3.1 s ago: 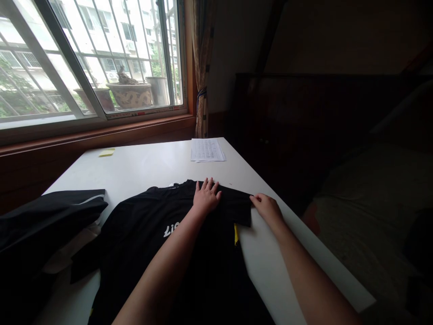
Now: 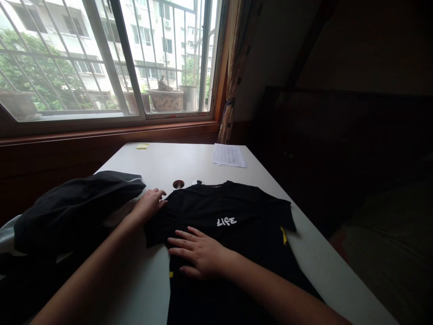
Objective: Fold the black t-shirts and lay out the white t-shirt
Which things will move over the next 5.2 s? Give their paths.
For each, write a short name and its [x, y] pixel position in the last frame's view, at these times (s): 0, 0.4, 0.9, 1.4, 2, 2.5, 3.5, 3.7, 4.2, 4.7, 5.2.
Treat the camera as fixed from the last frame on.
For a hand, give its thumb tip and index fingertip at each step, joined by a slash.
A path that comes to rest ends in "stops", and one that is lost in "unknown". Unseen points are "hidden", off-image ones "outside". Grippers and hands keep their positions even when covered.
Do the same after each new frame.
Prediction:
left hand: [165, 200]/[167, 197] [162, 193]/[167, 192] [180, 191]/[181, 186] [176, 194]/[177, 190] [169, 194]/[173, 189] [175, 196]/[181, 192] [191, 194]/[192, 189] [195, 194]/[199, 188] [198, 197]/[195, 186] [198, 196]/[195, 185] unknown

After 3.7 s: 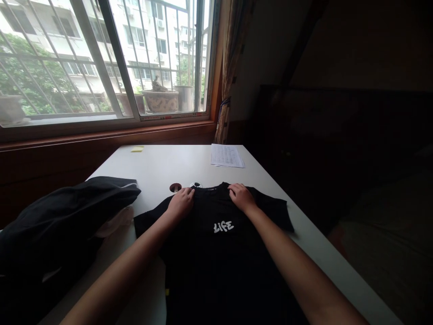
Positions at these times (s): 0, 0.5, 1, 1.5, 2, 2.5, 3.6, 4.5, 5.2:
right hand: [231, 190]/[227, 189] [230, 192]/[231, 183] [232, 188]/[235, 180] [231, 194]/[228, 188] [223, 193]/[225, 183] [225, 190]/[227, 181] [230, 197]/[231, 188] [275, 197]/[279, 201] [247, 197]/[244, 190]

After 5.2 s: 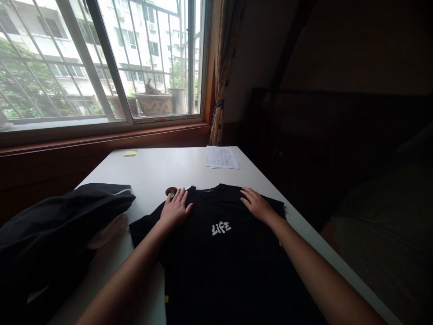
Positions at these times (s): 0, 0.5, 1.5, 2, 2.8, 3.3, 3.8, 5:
black t-shirt with white logo: [221, 263] [221, 263] [217, 265] [207, 268] [206, 262] [206, 259] [202, 261] [204, 264]
left hand: [193, 204]/[188, 191] [193, 203]/[189, 191] [156, 241]/[164, 235] [162, 227]/[161, 230] [188, 201]/[187, 190] [187, 199]/[187, 188] [186, 200]/[186, 188] [182, 239]/[193, 225]
right hand: [243, 198]/[240, 191] [240, 198]/[240, 189] [241, 200]/[240, 191] [236, 202]/[235, 194] [217, 196]/[217, 188] [216, 199]/[217, 189] [196, 251]/[191, 227] [266, 221]/[268, 209]

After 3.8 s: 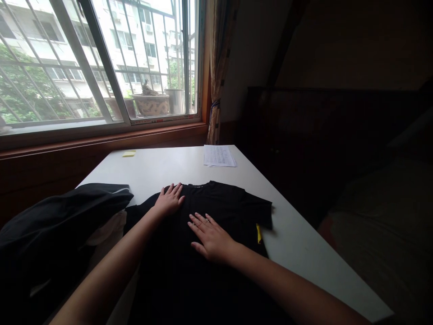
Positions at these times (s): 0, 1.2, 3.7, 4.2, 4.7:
black t-shirt with white logo: [199, 255] [201, 258] [204, 272] stops
left hand: [183, 197]/[183, 186] [179, 234]/[190, 220] unknown
right hand: [192, 245]/[188, 223] [261, 215]/[264, 204] [277, 312]/[263, 299] [259, 293]/[255, 281] [267, 280]/[265, 283]

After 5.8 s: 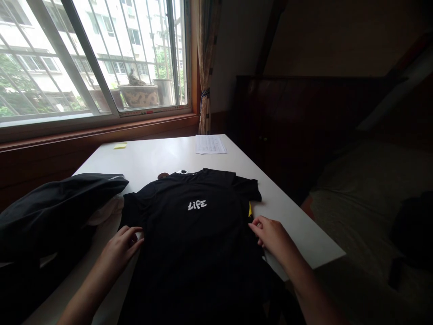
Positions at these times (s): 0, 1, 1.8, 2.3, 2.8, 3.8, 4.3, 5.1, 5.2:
black t-shirt with white logo: [196, 237] [198, 237] [198, 237] [201, 233] [202, 233] [189, 211] [190, 217] stops
left hand: [143, 237]/[143, 234] [137, 239]/[134, 244] [148, 220]/[150, 221] [147, 204]/[147, 199] [154, 188]/[150, 183] [147, 178]/[148, 176] [145, 251]/[141, 228] [144, 275]/[144, 250] [139, 274]/[140, 251]

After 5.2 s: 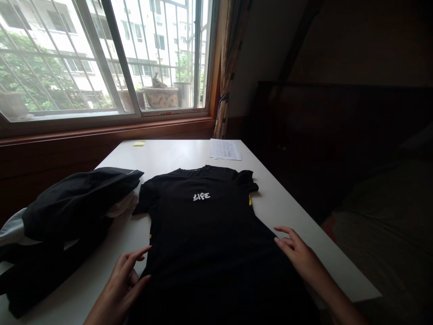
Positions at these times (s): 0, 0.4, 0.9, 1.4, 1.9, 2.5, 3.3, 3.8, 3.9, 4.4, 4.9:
black t-shirt with white logo: [202, 225] [202, 225] [202, 225] [202, 223] [202, 222] [198, 208] [197, 204] [197, 208] [197, 209] [198, 212] [198, 214]
left hand: [148, 273]/[151, 249] [151, 274]/[159, 257] [158, 225]/[161, 212] [155, 219]/[162, 207] [173, 201]/[175, 190] [168, 178]/[169, 172] [177, 225]/[179, 225] [162, 314]/[171, 311] [161, 312]/[169, 315] [162, 307]/[169, 312] [192, 301]/[197, 302]
right hand: [277, 240]/[270, 229] [269, 226]/[266, 225] [251, 204]/[252, 205] [255, 199]/[255, 201] [252, 209]/[248, 203] [244, 191]/[242, 188] [262, 252]/[261, 251] [238, 303]/[235, 291] [239, 300]/[236, 293] [247, 283]/[241, 284] [273, 259]/[269, 261]

